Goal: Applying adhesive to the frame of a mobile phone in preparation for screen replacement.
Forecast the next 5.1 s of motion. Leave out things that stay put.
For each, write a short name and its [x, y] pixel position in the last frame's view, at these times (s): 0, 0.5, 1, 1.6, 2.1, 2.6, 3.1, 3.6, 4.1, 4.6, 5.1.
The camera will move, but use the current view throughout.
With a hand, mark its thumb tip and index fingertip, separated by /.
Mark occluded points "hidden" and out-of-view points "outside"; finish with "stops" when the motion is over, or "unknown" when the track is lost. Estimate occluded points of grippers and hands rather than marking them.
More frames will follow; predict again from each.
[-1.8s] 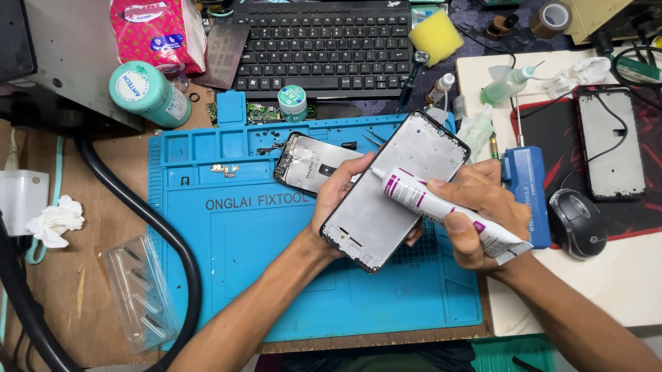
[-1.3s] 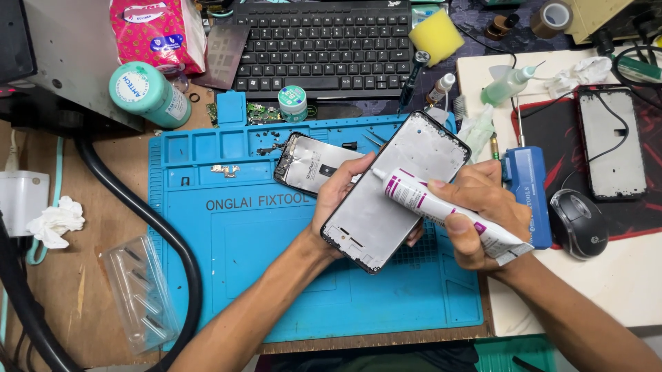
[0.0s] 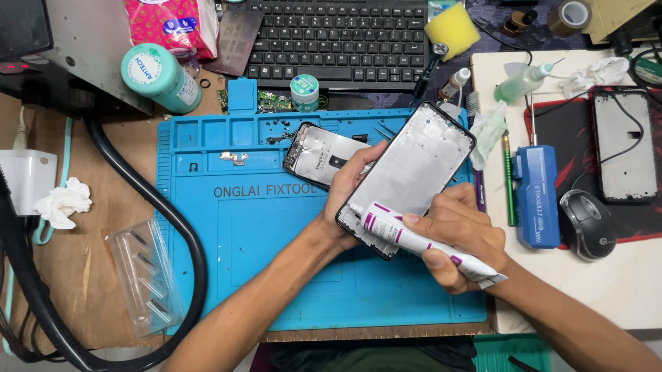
white and purple adhesive tube: [427, 246] [426, 245] [429, 243] [429, 243] [433, 239] [434, 238] [434, 239] [435, 237] [440, 230] [437, 236] [443, 228]
right hand: [427, 247]/[409, 218] [427, 245]/[409, 217] [429, 243]/[410, 216] [429, 242]/[411, 215] [432, 237]/[414, 210] [434, 237]/[416, 210] [435, 235]/[417, 209] [436, 233]/[419, 207] [441, 227]/[423, 201] [437, 232]/[421, 207] [445, 226]/[427, 200]

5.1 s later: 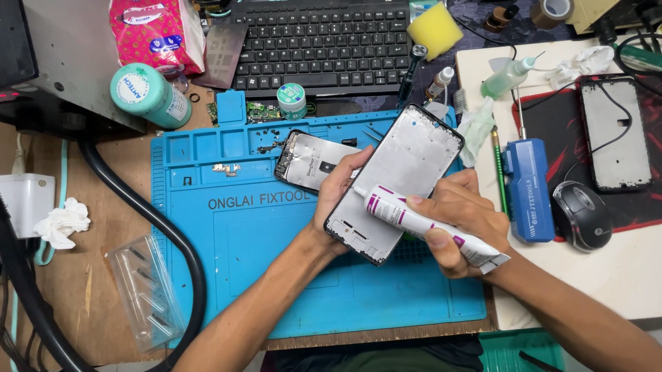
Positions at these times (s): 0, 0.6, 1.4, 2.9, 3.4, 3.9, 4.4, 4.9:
white and purple adhesive tube: [430, 228] [431, 226] [430, 227] [441, 215] [440, 215] [449, 203] [446, 210] [445, 211]
left hand: [372, 148]/[404, 165] [372, 147]/[407, 163] [370, 149]/[405, 167] [380, 145]/[422, 164] [378, 144]/[422, 165] [378, 145]/[426, 169] stops
right hand: [431, 226]/[413, 201] [431, 222]/[414, 198] [433, 220]/[415, 196] [441, 210]/[423, 185] [442, 210]/[425, 185] [452, 201]/[437, 178] [450, 204]/[434, 182] [447, 208]/[431, 183]

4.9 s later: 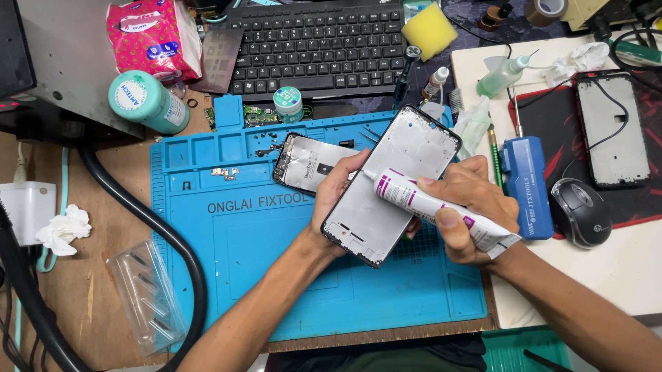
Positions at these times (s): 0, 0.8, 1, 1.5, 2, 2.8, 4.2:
black and silver phone frame: [391, 186] [391, 185] [392, 183] [385, 179] [385, 199] [398, 211] [398, 213]
white and purple adhesive tube: [441, 211] [436, 226] [456, 208] [465, 190] [467, 187] [475, 190] [469, 194]
left hand: [372, 146]/[420, 170] [365, 157]/[397, 172] [363, 159]/[395, 173] [350, 157]/[384, 156] [354, 142]/[419, 167] [374, 150]/[440, 189] [375, 153]/[439, 195]
right hand: [442, 208]/[426, 183] [437, 223]/[419, 196] [461, 209]/[438, 180] [485, 187]/[458, 160] [478, 189]/[453, 159] [485, 188]/[471, 162] [480, 191]/[467, 168]

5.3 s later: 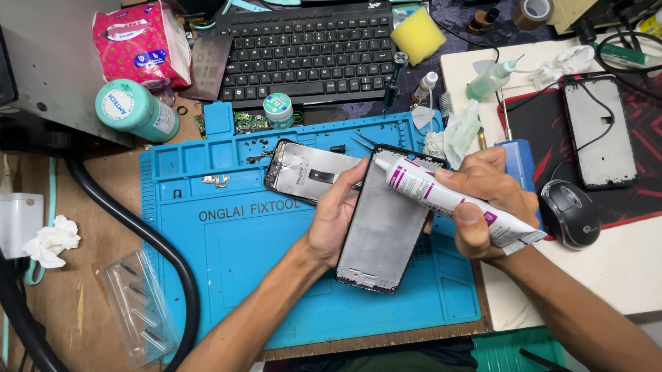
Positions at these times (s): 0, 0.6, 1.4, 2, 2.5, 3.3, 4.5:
right hand: [464, 201]/[450, 175] [464, 202]/[451, 180] [464, 204]/[445, 180] [463, 201]/[438, 180] [467, 196]/[442, 170] [462, 202]/[436, 178] [459, 210]/[436, 188]

